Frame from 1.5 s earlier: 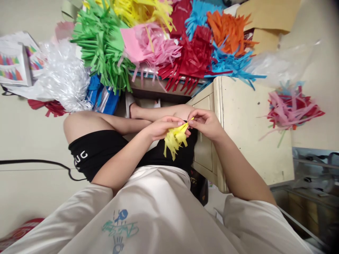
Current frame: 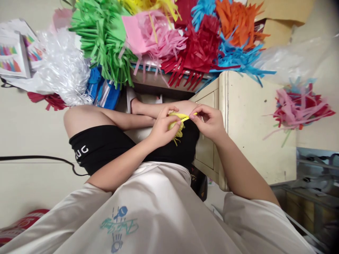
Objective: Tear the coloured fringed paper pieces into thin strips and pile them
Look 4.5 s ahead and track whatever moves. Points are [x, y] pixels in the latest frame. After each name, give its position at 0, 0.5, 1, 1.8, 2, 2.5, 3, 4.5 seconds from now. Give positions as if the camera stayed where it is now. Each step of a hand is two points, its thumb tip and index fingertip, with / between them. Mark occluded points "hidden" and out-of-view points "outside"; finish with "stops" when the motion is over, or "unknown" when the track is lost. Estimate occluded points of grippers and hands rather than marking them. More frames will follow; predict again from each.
yellow fringed paper tassel: [179, 123] [179, 124] [178, 129] [179, 128] [180, 129] [176, 136] [179, 138] [178, 147]
left hand: [180, 122]/[180, 126] [173, 116]/[178, 113] [175, 116]/[184, 117] [188, 123]/[188, 124] [186, 125]/[187, 125] [195, 127]/[186, 126] [193, 128]/[185, 128] [189, 138]/[179, 139]
right hand: [186, 118]/[191, 118] [188, 117]/[191, 118] [188, 117]/[189, 121] [186, 116]/[188, 119] [190, 113]/[190, 117] [190, 111]/[191, 117] [184, 114]/[190, 121] [271, 69]/[276, 64]

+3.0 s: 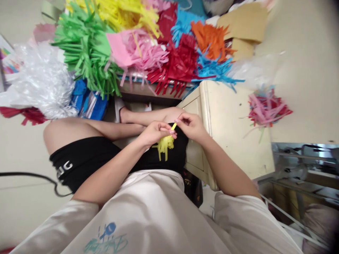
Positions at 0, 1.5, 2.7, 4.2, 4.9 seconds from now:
yellow fringed paper tassel: [167, 143] [163, 152] [170, 135] [170, 128] [174, 130]
left hand: [178, 133]/[172, 133] [176, 142]/[168, 144] [191, 125]/[181, 122] [173, 121]/[174, 125] [172, 122]/[173, 124]
right hand: [169, 120]/[176, 126] [240, 77]/[244, 73] [197, 105]/[191, 104] [172, 119]/[179, 121] [170, 122]/[175, 121]

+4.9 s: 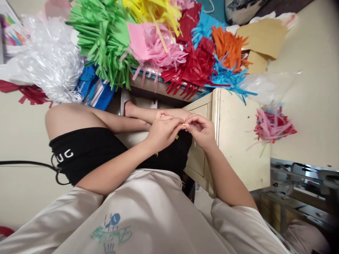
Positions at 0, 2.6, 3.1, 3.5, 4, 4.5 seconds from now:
yellow fringed paper tassel: [179, 132] [286, 115] stops
green fringed paper sheet: [109, 35] [109, 35] [109, 35] [109, 35] [119, 23] [126, 19]
right hand: [184, 125]/[186, 125] [213, 94]/[219, 102] [207, 92]/[217, 103] [209, 94]/[207, 102] [209, 94]/[205, 99] [209, 93]/[203, 97]

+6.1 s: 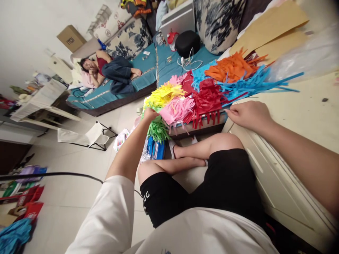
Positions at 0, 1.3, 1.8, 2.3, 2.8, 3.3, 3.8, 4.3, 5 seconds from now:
left hand: [159, 116]/[157, 116] [161, 119]/[159, 117] [158, 118]/[157, 115] [159, 112]/[153, 112] [147, 104]/[148, 103] [163, 117]/[159, 117] [160, 118]/[160, 119] [162, 120]/[159, 119] [156, 116]/[153, 115]

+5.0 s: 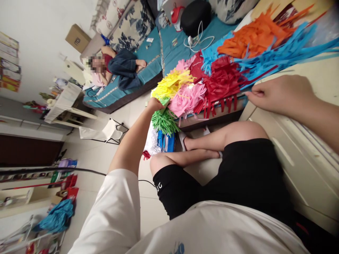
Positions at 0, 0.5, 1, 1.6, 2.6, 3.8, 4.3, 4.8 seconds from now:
green fringed paper sheet: [164, 106] [162, 101] [158, 98] [159, 98] [163, 107] [143, 99] [135, 105] [158, 109]
left hand: [164, 108]/[161, 107] [160, 99]/[156, 98] [155, 94]/[155, 94] [154, 93]/[154, 94] [181, 104]/[178, 106] [130, 91]/[130, 90] [117, 98]/[118, 98] [154, 107]/[151, 106]

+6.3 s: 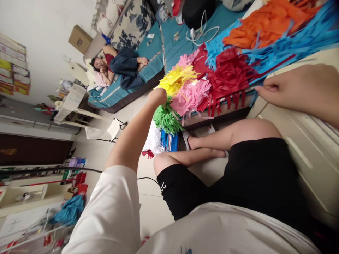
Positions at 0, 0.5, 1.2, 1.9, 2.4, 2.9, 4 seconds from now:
green fringed paper sheet: [167, 103] [165, 103] [162, 102] [155, 95] [154, 91] [144, 62] [312, 140]
left hand: [163, 95]/[165, 96] [159, 94]/[161, 95] [158, 91]/[158, 91] [150, 87]/[148, 90] [145, 80]/[142, 83] [127, 45]/[130, 57] [319, 108]/[289, 118]
right hand: [260, 92]/[276, 95] [259, 92]/[278, 95] [260, 92]/[279, 94] [257, 91]/[269, 95] [257, 92]/[268, 95] [259, 92]/[269, 95] [329, 144]/[317, 136]

